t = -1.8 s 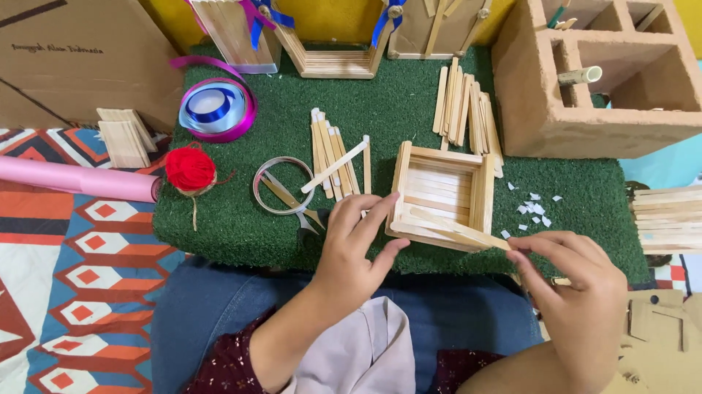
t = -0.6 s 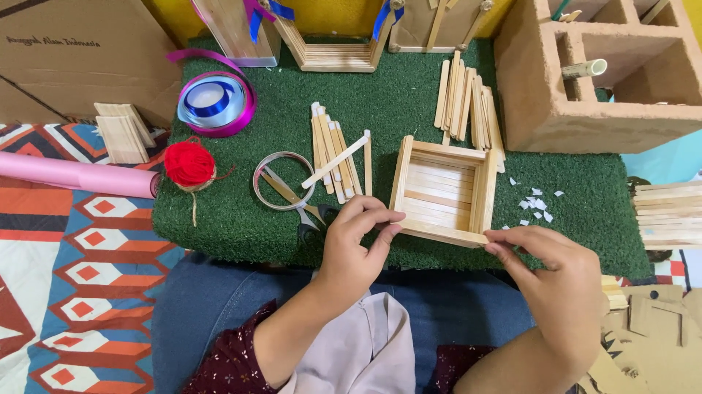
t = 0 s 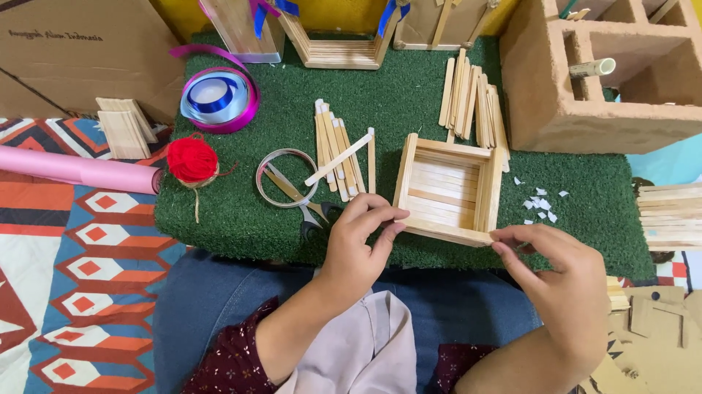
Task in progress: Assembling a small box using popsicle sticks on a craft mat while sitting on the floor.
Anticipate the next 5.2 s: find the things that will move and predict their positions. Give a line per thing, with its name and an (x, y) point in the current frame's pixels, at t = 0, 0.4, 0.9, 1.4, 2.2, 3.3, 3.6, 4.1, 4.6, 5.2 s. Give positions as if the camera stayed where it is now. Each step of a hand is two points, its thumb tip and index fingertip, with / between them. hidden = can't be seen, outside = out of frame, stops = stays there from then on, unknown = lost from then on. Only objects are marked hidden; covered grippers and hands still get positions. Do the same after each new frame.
popsicle stick with white taped tips: (339, 160) (339, 160) (339, 160) (339, 160) (339, 160) (402, 264) (399, 267) (396, 258) stops
left hand: (399, 228)/(406, 215) (397, 232)/(408, 215) (397, 228)/(404, 215) (397, 227)/(404, 214) (375, 213)/(388, 184) (390, 266)/(387, 243) (385, 251)/(390, 241) (391, 271)/(398, 247) stops
right hand: (498, 250)/(498, 234) (500, 252)/(500, 236) (499, 250)/(496, 236) (492, 251)/(499, 242) (492, 252)/(495, 222) (430, 270)/(431, 262) (417, 276)/(416, 267) (407, 264)/(407, 248) (403, 261)/(402, 246) (402, 259)/(403, 250)

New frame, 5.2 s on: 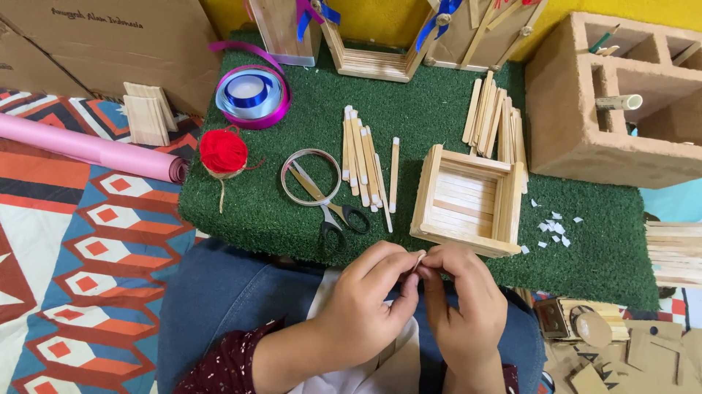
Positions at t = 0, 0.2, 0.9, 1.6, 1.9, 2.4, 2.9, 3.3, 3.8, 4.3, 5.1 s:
popsicle stick with white taped tips: (418, 264) (418, 265) (422, 265) (420, 264) (420, 264) (420, 264) (419, 267) (428, 267) (442, 281) (431, 271) (437, 275)
left hand: (412, 280)/(421, 257) (413, 281)/(422, 258) (415, 281)/(426, 255) (414, 281)/(425, 255) (415, 280)/(424, 253) (413, 278)/(423, 254) (414, 279)/(425, 255) (420, 291)/(433, 254) (428, 310)/(442, 271) (423, 291)/(435, 256) (424, 300)/(438, 263)
right hand: (423, 270)/(426, 261) (421, 275)/(426, 265) (424, 279)/(429, 265) (422, 278)/(426, 263) (422, 276)/(429, 262) (420, 277)/(428, 263) (419, 276)/(429, 269) (431, 273)/(440, 264) (432, 281)/(447, 275) (435, 278)/(446, 269) (430, 281)/(443, 274)

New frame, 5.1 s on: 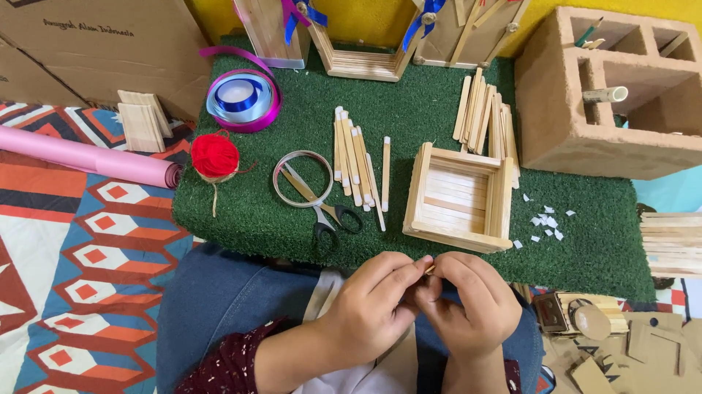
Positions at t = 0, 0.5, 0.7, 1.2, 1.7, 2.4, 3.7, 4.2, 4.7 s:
popsicle stick with white taped tips: (428, 271) (406, 268) (403, 265) (395, 254) (393, 253) (386, 245) (365, 235) (374, 265) (366, 255)
left hand: (417, 297)/(429, 260) (406, 267)/(411, 246) (403, 262)/(405, 241) (389, 246)/(385, 225) (386, 244)/(383, 225) (376, 234)/(372, 218) (401, 256)/(403, 249) (403, 267)/(404, 260) (402, 262)/(406, 254)
right hand: (423, 278)/(435, 270) (556, 253)/(559, 241) (551, 247)/(549, 237) (551, 258)/(547, 245) (566, 249)/(559, 233) (522, 264)/(516, 254) (419, 266)/(423, 251) (412, 265)/(416, 254) (412, 263)/(417, 256)

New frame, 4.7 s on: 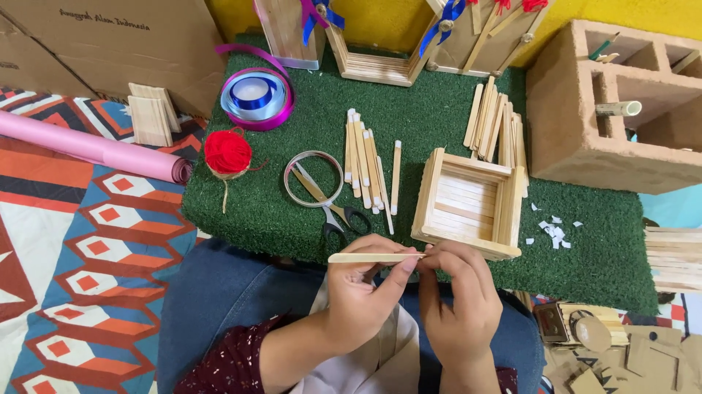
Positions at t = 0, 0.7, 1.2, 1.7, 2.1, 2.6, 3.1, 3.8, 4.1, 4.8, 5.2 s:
popsicle stick with white taped tips: (376, 257) (378, 257) (379, 259) (405, 276) (384, 237) (421, 218) (460, 254) (471, 243) stops
left hand: (412, 265)/(417, 257) (411, 266)/(414, 258) (412, 263)/(412, 257) (423, 277)/(423, 262) (410, 263)/(407, 263) (403, 243)/(407, 232) (412, 247)/(429, 235) (431, 243)/(430, 205) (419, 237)/(427, 223) (417, 236)/(425, 228) (417, 236)/(426, 222)
right hand: (421, 267)/(427, 260) (420, 268)/(421, 258) (425, 267)/(430, 257) (420, 269)/(432, 256) (423, 272)/(432, 265) (573, 238)/(581, 248) (582, 244)/(584, 235) (511, 264)/(514, 249) (507, 260)/(511, 244) (505, 259)/(507, 247) (504, 269)/(512, 237)

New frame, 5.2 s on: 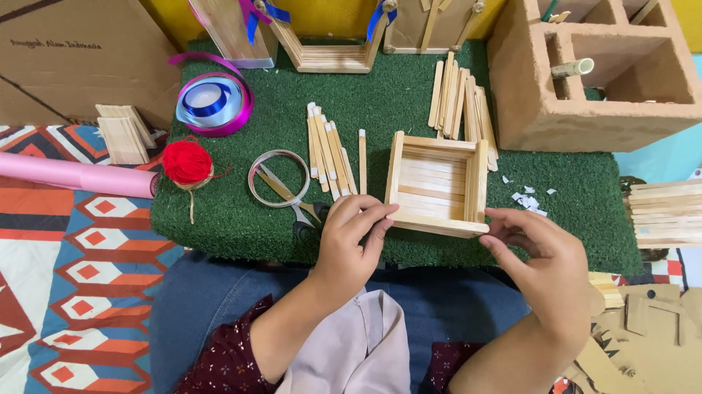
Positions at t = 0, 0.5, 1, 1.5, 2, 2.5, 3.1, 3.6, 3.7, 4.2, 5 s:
popsicle stick with white taped tips: (352, 183) (352, 183) (352, 183) (352, 183) (352, 183) (355, 190) (390, 262) (414, 296) (414, 287) (396, 263) (393, 262)
left hand: (389, 222)/(396, 208) (377, 232)/(397, 217) (384, 235)/(395, 217) (387, 223)/(388, 222) (369, 210)/(372, 193) (354, 211)/(361, 197) (394, 272)/(396, 260) (413, 292)/(423, 270) (406, 278)/(417, 264) (390, 282)/(390, 266) (385, 283)/(387, 266)
right hand: (483, 246)/(488, 213) (491, 241)/(489, 227) (491, 239)/(488, 230) (493, 233)/(487, 224) (516, 222)/(519, 193) (535, 216)/(533, 203) (479, 240)/(477, 229) (423, 283)/(426, 262) (423, 275)/(428, 257) (407, 270)/(408, 259) (401, 268)/(404, 264)

